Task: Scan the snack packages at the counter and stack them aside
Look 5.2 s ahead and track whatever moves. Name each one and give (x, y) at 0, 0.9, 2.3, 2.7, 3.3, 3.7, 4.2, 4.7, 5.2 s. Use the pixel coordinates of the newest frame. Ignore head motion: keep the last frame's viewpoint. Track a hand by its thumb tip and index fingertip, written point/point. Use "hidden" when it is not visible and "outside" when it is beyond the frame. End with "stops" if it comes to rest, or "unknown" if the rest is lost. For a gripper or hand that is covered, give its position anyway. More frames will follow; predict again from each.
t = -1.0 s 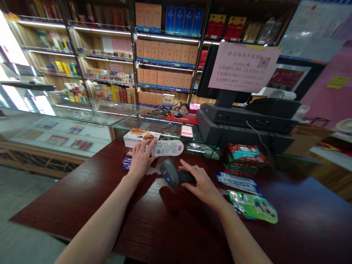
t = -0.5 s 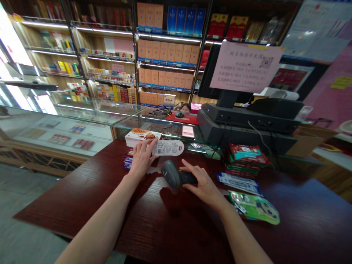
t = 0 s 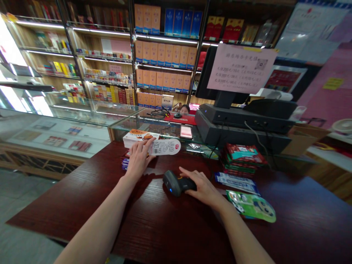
green snack packet with yellow cartoon face: (164, 147) (177, 157) (134, 153) (124, 166) (122, 178) (121, 181) (122, 183) (125, 182) (125, 182)
left hand: (153, 155)/(153, 139) (163, 161)/(167, 146) (108, 146)/(118, 147) (99, 161)/(109, 159) (102, 174)/(109, 168) (102, 179)/(108, 172) (103, 181)/(110, 175) (118, 169)/(124, 161) (140, 159)/(145, 152)
right hand: (187, 189)/(179, 168) (193, 165)/(192, 155) (140, 171)/(147, 152) (131, 188)/(136, 164) (127, 200)/(140, 175) (124, 204)/(138, 179) (124, 204)/(139, 179) (132, 195)/(144, 172) (161, 177)/(167, 158)

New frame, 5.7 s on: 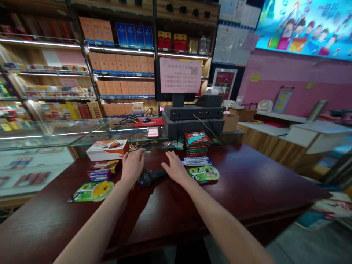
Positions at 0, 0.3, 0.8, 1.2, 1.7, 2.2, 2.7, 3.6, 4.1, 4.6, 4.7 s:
green snack packet with panda face: (203, 174) (203, 174) (203, 174) (203, 174) (205, 173) (202, 168) (183, 158) (150, 153) (148, 153) stops
left hand: (143, 155)/(145, 151) (166, 157)/(168, 154) (192, 169)/(190, 162) (199, 181)/(194, 163) (199, 180)/(193, 163) (192, 176)/(190, 158) (173, 166)/(173, 149) (141, 162)/(137, 147) (137, 159)/(134, 148) (133, 157)/(134, 151) (133, 157)/(134, 151)
right hand: (163, 164)/(165, 153) (182, 162)/(184, 153) (199, 165)/(198, 157) (204, 169)/(204, 160) (211, 180)/(210, 161) (208, 176)/(208, 158) (191, 166)/(192, 148) (160, 161)/(162, 143) (159, 157)/(160, 148) (161, 154)/(161, 150) (161, 154)/(161, 151)

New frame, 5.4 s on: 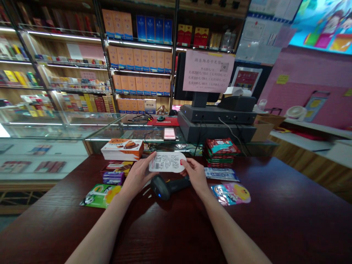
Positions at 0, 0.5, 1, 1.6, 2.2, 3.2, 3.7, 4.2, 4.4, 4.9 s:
green snack packet with panda face: (167, 162) (165, 163) (163, 164) (156, 159) (149, 159) (149, 159) (149, 159) (150, 158) (151, 158) (161, 162)
left hand: (156, 171)/(155, 153) (155, 171)/(154, 152) (155, 173)/(154, 153) (150, 169)/(146, 150) (144, 167)/(138, 150) (144, 167)/(139, 151) (144, 167)/(139, 151) (145, 167)/(138, 151) (146, 167)/(139, 151) (154, 172)/(149, 154)
right hand: (182, 160)/(180, 162) (180, 161)/(178, 163) (177, 162)/(176, 164) (176, 167)/(176, 157) (177, 195)/(168, 173) (175, 187)/(168, 165) (175, 189)/(167, 166) (178, 191)/(168, 170) (179, 192)/(169, 170) (184, 166)/(183, 155)

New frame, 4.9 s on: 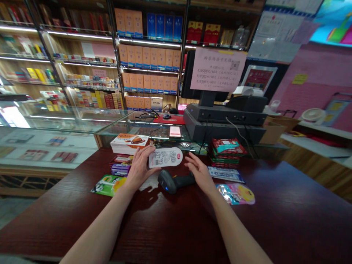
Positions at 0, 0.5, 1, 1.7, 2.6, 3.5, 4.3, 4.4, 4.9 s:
green snack packet with panda face: (166, 158) (170, 160) (171, 158) (170, 159) (162, 160) (111, 181) (112, 187) stops
left hand: (159, 167)/(155, 149) (162, 169)/(159, 150) (159, 163)/(156, 148) (151, 160)/(155, 159) (143, 162)/(144, 156) (85, 180)/(97, 175) (89, 184)/(96, 182) (89, 184)/(96, 182) (90, 183)/(93, 180)
right hand: (188, 163)/(188, 153) (186, 162)/(184, 157) (186, 161)/(185, 155) (187, 161)/(185, 155) (174, 168)/(173, 157) (127, 195)/(130, 172) (127, 200)/(129, 178) stops

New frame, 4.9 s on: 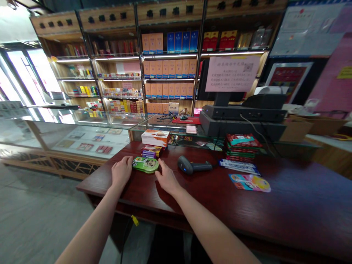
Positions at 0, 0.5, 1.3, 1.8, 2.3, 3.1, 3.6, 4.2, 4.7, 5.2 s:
pink and blue snack packet: (250, 183) (250, 183) (250, 183) (250, 183) (250, 183) (252, 180) (250, 176) (241, 163) (218, 147) (203, 145)
left hand: (131, 159)/(132, 159) (140, 154)/(141, 152) (184, 148)/(183, 146) (217, 157)/(217, 154) (241, 175)/(237, 166) (244, 185)/(239, 172) (241, 185)/(238, 168) (227, 167)/(232, 154) (205, 152)/(211, 141) (192, 152)/(197, 139)
right hand: (157, 172)/(158, 159) (168, 160)/(166, 148) (216, 160)/(213, 149) (247, 169)/(243, 159) (263, 177)/(258, 167) (267, 181)/(261, 172) (264, 179)/(262, 168) (253, 170)/(251, 159) (226, 156)/(225, 145) (212, 153)/(212, 142)

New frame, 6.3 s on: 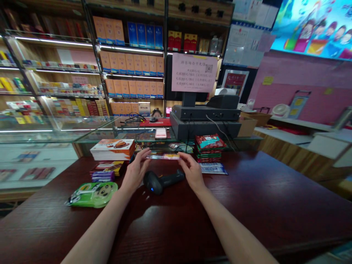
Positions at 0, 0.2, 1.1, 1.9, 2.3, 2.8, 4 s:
pink and blue snack packet: (164, 156) (163, 157) (162, 156) (159, 157) (153, 155) (151, 156) (147, 154)
left hand: (149, 159)/(149, 150) (148, 159)/(146, 148) (151, 163)/(148, 147) (149, 167)/(146, 146) (146, 165)/(143, 147) (144, 164)/(141, 149) (139, 162)/(137, 149)
right hand: (180, 160)/(178, 154) (179, 159)/(177, 156) (178, 158)/(177, 154) (176, 161)/(176, 150) (173, 165)/(175, 151) (172, 188)/(165, 168) (171, 183)/(163, 164)

